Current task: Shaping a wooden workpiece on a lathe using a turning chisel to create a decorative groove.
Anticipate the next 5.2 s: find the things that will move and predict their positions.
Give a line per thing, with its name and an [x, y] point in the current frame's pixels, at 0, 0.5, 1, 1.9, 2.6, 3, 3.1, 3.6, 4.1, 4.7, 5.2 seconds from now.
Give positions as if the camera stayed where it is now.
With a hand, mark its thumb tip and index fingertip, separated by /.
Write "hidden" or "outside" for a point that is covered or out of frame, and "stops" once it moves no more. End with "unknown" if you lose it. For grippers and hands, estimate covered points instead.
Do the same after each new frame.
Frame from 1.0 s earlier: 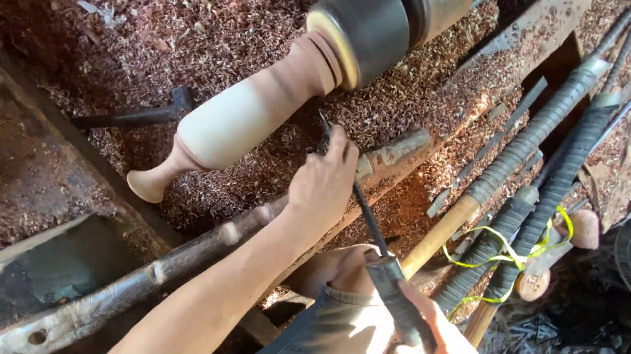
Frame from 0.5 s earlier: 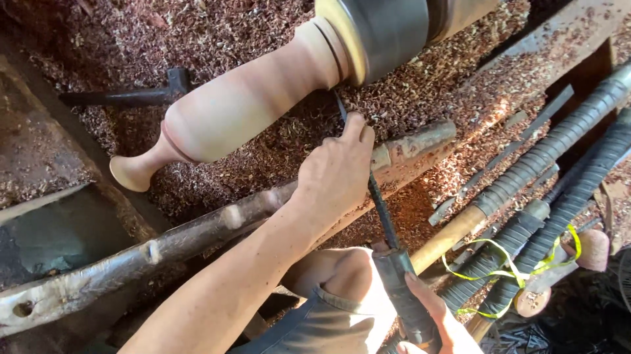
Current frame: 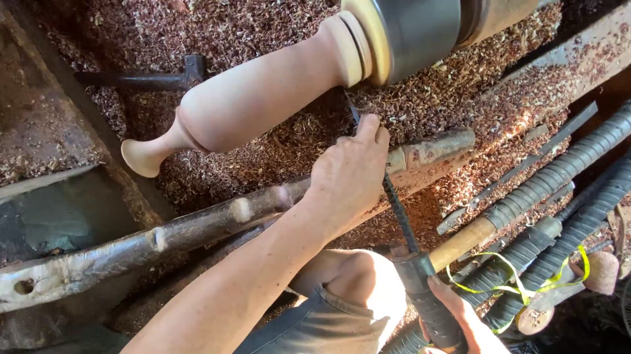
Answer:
right hand: [428, 280]/[423, 317] [420, 284]/[403, 311] [421, 282]/[407, 312] [418, 283]/[401, 314] [435, 278]/[423, 311] [425, 282]/[411, 308] [422, 283]/[408, 310] [419, 283]/[406, 311] [431, 274]/[415, 306] [422, 279]/[408, 308] [422, 281]/[404, 312]

